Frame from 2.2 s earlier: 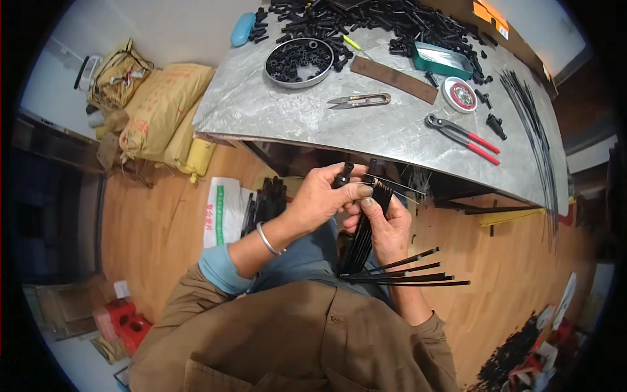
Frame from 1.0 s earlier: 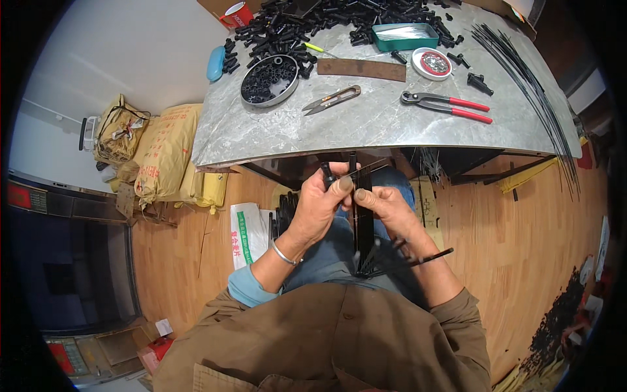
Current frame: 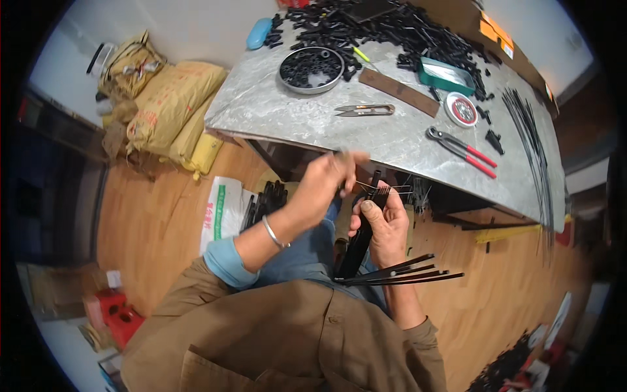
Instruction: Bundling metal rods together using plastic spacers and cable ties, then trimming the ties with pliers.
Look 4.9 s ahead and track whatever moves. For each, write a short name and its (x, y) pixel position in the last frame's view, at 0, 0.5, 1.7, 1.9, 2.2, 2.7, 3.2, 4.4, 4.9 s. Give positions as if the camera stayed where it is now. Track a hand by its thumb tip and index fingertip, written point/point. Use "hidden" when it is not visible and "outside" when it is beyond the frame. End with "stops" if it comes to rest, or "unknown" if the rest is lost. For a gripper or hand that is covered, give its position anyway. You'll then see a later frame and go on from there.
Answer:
bundle of black metal rods: (362, 235) (358, 245) (359, 244) (358, 244) (360, 236) (363, 235) (367, 235) (366, 234) (374, 228)
black plastic tube connector: (342, 172) (383, 161) (384, 162) (382, 162) (380, 161) (382, 167) (386, 172) (384, 170) (397, 166)
left hand: (356, 164)/(368, 165) (388, 159)/(395, 159) (389, 161)/(395, 164) (387, 164)/(390, 164) (382, 153)/(391, 162) (374, 195)/(378, 176) (373, 201)/(381, 182) (371, 199)/(381, 184) (362, 207)/(372, 158)
right hand: (365, 199)/(369, 187) (373, 199)/(369, 196) (374, 195)/(370, 197) (373, 196)/(371, 197) (372, 197)/(370, 195) (367, 203)/(366, 198) (372, 208)/(363, 208) (373, 203)/(369, 182) (386, 194)/(380, 186)

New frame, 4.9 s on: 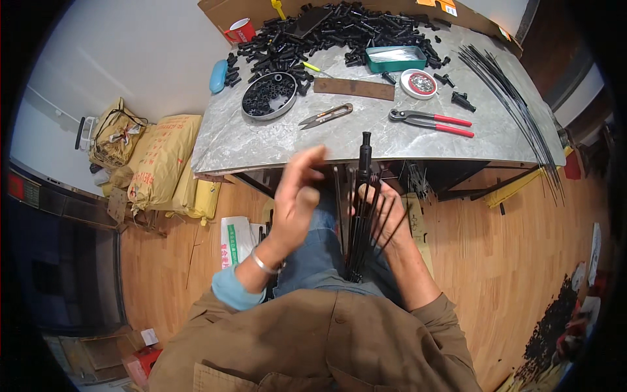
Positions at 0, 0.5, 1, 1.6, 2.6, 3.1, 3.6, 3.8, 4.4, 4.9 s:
bundle of black metal rods: (362, 220) (338, 206) (349, 203) (351, 203) (333, 208) (332, 206) (333, 204) (337, 206) stops
black plastic tube connector: (365, 156) (350, 142) (354, 144) (354, 144) (335, 150) (340, 155) (343, 153) stops
left hand: (331, 202)/(333, 156) (346, 166)/(341, 155) (353, 167)/(348, 157) (355, 167)/(351, 161) (335, 174)/(339, 163) (328, 177)/(342, 166) (331, 172)/(348, 170) (336, 173)/(354, 172) (343, 171)/(359, 167) (336, 167)/(356, 170)
right hand: (362, 185)/(356, 180) (345, 173)/(346, 161) (353, 181)/(359, 182) (350, 182)/(357, 191) (338, 187)/(346, 199) (338, 195)/(348, 204) (340, 186)/(343, 174) (341, 190)/(343, 170) (347, 186)/(356, 176) (345, 187)/(356, 197)

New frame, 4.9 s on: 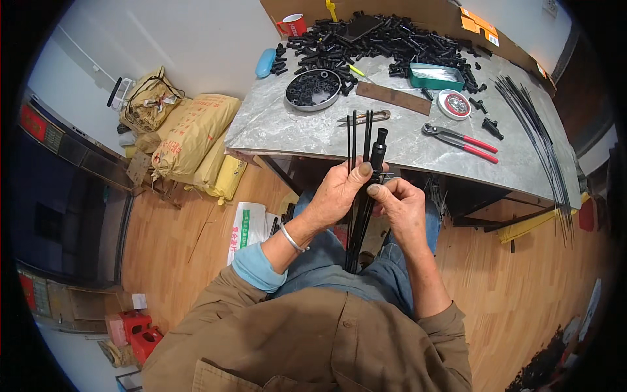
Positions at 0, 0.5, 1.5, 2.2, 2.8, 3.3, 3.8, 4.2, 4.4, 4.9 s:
bundle of black metal rods: (362, 201) (359, 198) (353, 198) (349, 193) (348, 194) (347, 193) (350, 192) (338, 187) (358, 198) (337, 186)
black plastic tube connector: (378, 152) (376, 149) (370, 154) (364, 147) (364, 148) (367, 147) (362, 146) (346, 141) (370, 145) (348, 137)
red-handled pliers: (458, 140) (458, 140) (458, 140) (458, 140) (458, 140) (458, 140) (458, 140) (445, 133) (469, 147) (419, 184)
left hand: (368, 163)/(384, 172) (368, 164)/(381, 167) (354, 162)/(377, 173) (349, 155)/(371, 166) (348, 157)/(371, 170) (352, 158)/(372, 168) (353, 160)/(370, 165) (344, 157)/(359, 167) (373, 168)/(372, 167) (339, 148)/(359, 164)
right hand: (371, 185)/(379, 197) (373, 188)/(378, 190) (364, 188)/(368, 198) (361, 177)/(370, 179) (369, 174)/(368, 180) (365, 181)/(366, 194) (361, 178)/(368, 187) (453, 141)/(459, 137) (479, 156)/(483, 144) (416, 206)/(424, 206)

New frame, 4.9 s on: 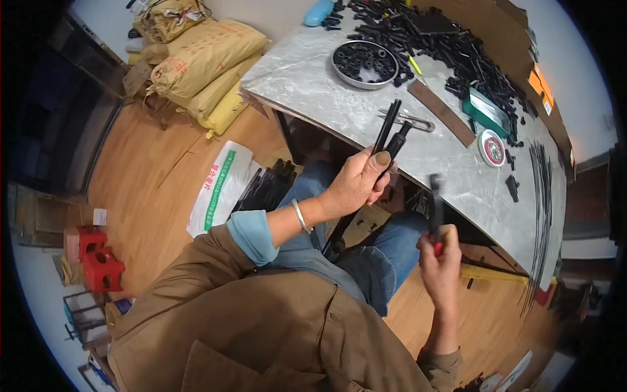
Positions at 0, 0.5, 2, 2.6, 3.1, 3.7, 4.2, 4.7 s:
bundle of black metal rods: (362, 188) (367, 191) (382, 206) (382, 205) (389, 210) (382, 209) stops
black plastic tube connector: (397, 142) (403, 154) (419, 167) (419, 164) (427, 177) (421, 176) stops
red-handled pliers: (436, 216) (427, 212) (441, 205) (425, 231) (416, 269) (422, 247) (411, 253) (416, 247)
left hand: (385, 152)/(391, 173) (390, 167)/(401, 178) (405, 180)/(409, 187) (407, 183)/(408, 186) (414, 196)/(413, 192) (410, 192)/(407, 205) (406, 194)/(405, 206) (403, 192)/(403, 208)
right hand: (425, 236)/(433, 240) (445, 237)/(449, 218) (408, 211)/(424, 217) (429, 255)/(439, 238) (405, 286)/(404, 276) (413, 281)/(417, 273) (410, 282)/(404, 276) (408, 283)/(418, 263)

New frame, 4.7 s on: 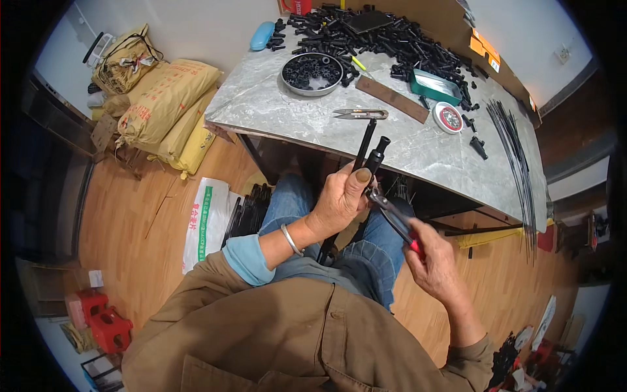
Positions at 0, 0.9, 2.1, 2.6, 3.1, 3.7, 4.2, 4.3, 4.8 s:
black plastic tube connector: (376, 156) (386, 158) (375, 149) (385, 156) (386, 161) (386, 166) (384, 161) (390, 163) (381, 154)
red-handled pliers: (395, 219) (400, 236) (406, 211) (396, 231) (408, 223) (404, 241) (405, 238) (408, 244) (397, 232)
left hand: (365, 172)/(372, 188) (372, 170)/(380, 191) (386, 167)/(378, 178) (387, 168)/(384, 185) (386, 171)/(383, 191) (381, 181)/(385, 192) (378, 177)/(384, 189) (380, 177)/(386, 189) (372, 163)/(381, 185)
right hand: (401, 255)/(404, 235) (402, 252)/(401, 270) (416, 234)/(428, 222) (394, 262)/(397, 252) (416, 252)/(420, 245) (416, 262)/(413, 266) (422, 255)/(405, 265) (420, 261)/(405, 272) (397, 254)/(383, 257)

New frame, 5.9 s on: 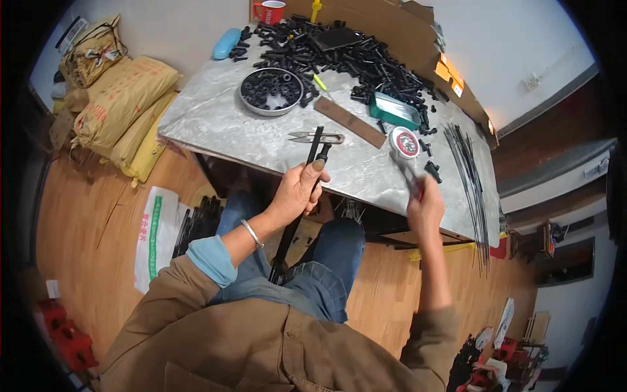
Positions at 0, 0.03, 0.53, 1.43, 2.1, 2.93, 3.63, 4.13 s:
bundle of black metal rods: (298, 206) (301, 205) (300, 195) (302, 221) (295, 226) (296, 225) (299, 223) (294, 218)
black plastic tube connector: (321, 158) (324, 157) (319, 159) (328, 180) (320, 180) (320, 179) (323, 179) (324, 174)
red-handled pliers: (410, 175) (415, 165) (406, 131) (381, 197) (363, 201) (363, 200) (362, 201) (341, 256)
left hand: (318, 162)/(324, 183) (319, 161)/(325, 182) (316, 161)/(322, 183) (323, 194)/(334, 193) (315, 193)/(328, 190) (316, 194)/(328, 193) (319, 193)/(330, 198) (307, 177)/(323, 209)
right hand: (405, 195)/(409, 193) (412, 178)/(417, 177) (414, 148)/(418, 147) (357, 193)/(348, 208) (333, 202)/(325, 212) (333, 198)/(324, 208) (334, 199)/(325, 204) (334, 277)/(326, 263)

